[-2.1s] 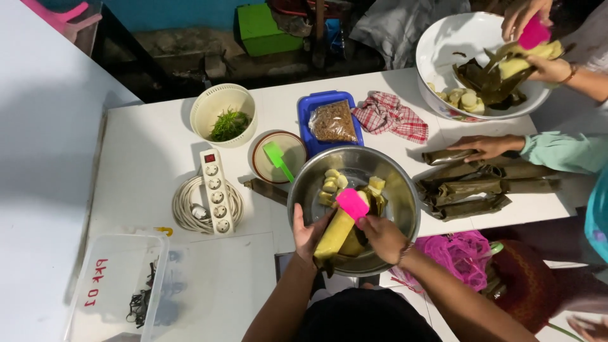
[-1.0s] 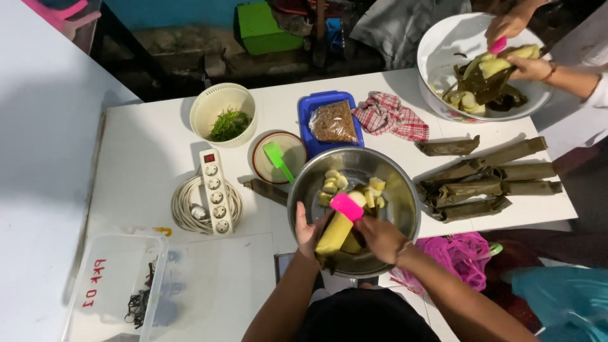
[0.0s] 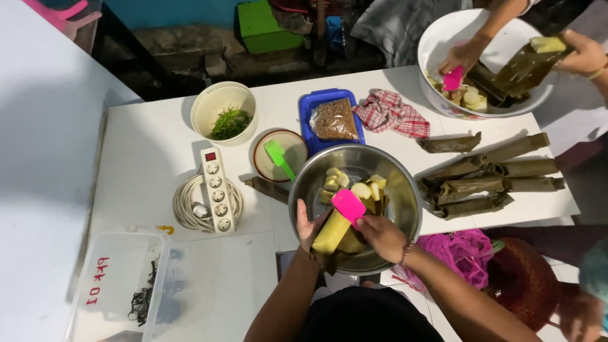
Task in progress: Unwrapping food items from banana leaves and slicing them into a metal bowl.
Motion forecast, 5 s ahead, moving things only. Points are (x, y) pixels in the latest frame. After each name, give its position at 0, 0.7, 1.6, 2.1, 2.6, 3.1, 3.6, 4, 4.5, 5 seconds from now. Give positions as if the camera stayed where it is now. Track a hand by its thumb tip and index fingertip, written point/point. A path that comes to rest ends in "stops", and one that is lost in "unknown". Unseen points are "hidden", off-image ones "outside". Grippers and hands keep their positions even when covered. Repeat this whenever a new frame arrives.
pink plastic spatula: (350, 207) (341, 212) (337, 210) (343, 206) (336, 208) (337, 206) (330, 205) (336, 198) (328, 206) (330, 204)
yellow rice cake roll: (335, 226) (339, 219) (337, 212) (333, 207) (341, 202) (334, 194) (340, 193) (334, 187) stops
opened banana leaf wrapper: (350, 241) (360, 218) (359, 212) (356, 202) (363, 204) (357, 196) (362, 199) (357, 194) (354, 200) (351, 199)
left hand: (296, 201)/(346, 195) (298, 199)/(343, 192) (290, 194)/(342, 185) (287, 192)/(332, 178) (294, 187)/(349, 175) (288, 180)/(331, 165) (288, 183)/(340, 167) (281, 182)/(336, 167) (285, 178)/(332, 162) (292, 178)/(331, 165)
right hand: (359, 223)/(362, 231) (362, 240)/(363, 233) (358, 242)/(359, 233) (351, 228)/(360, 233) (358, 244)/(362, 244) (352, 222)/(358, 221) (348, 235)/(348, 220) (348, 223)/(355, 217) (345, 236)/(350, 227) (347, 234)/(346, 221)

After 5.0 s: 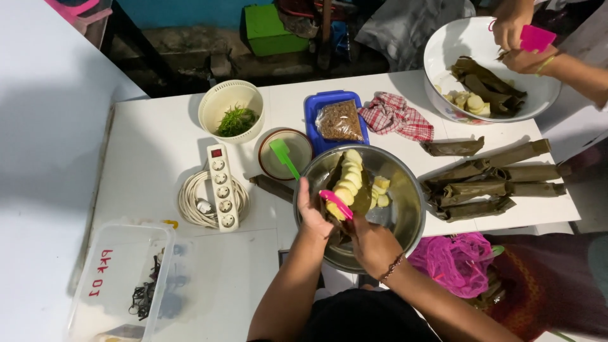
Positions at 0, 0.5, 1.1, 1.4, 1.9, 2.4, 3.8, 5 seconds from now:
pink plastic spatula: (337, 204) (342, 201) (376, 198) (396, 206) (406, 156) (371, 213) (382, 184) (471, 181)
yellow rice cake roll: (346, 185) (348, 190) (355, 200) (331, 225) (354, 218) hidden hidden hidden
opened banana leaf wrapper: (359, 199) (341, 228) (343, 213) (351, 208) (358, 181) (357, 182) (358, 207) (398, 175)
left hand: (301, 177)/(340, 166) (336, 210)/(341, 191) (326, 202)/(342, 190) (325, 199)/(345, 199) (355, 189)/(352, 174) (345, 181)/(342, 170) (353, 204)/(347, 216) (367, 187)/(370, 186)
right hand: (354, 234)/(353, 222) (349, 224)/(346, 231) (368, 220)/(370, 225) (371, 205)/(377, 209) (367, 194)/(391, 186) (393, 217)/(397, 214) (389, 206)/(388, 201) (414, 187)/(448, 201)

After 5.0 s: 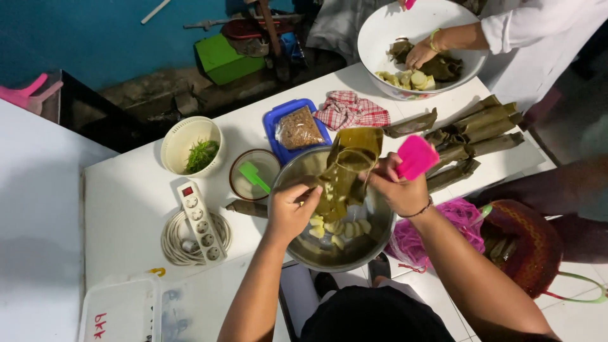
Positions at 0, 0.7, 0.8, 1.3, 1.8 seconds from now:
pink plastic spatula: (414, 159) (368, 160) (380, 161) (493, 203) (477, 208)
opened banana leaf wrapper: (346, 171) (341, 212) (363, 202) (480, 227) (452, 225)
left hand: (318, 190)/(320, 189) (328, 182)/(348, 179) (326, 193)/(347, 167) (289, 229)/(291, 211) (284, 240)/(284, 221)
right hand: (366, 178)/(399, 182) (350, 214)/(368, 185) (374, 202)/(375, 183) (479, 234)/(487, 221) (468, 229)/(471, 224)

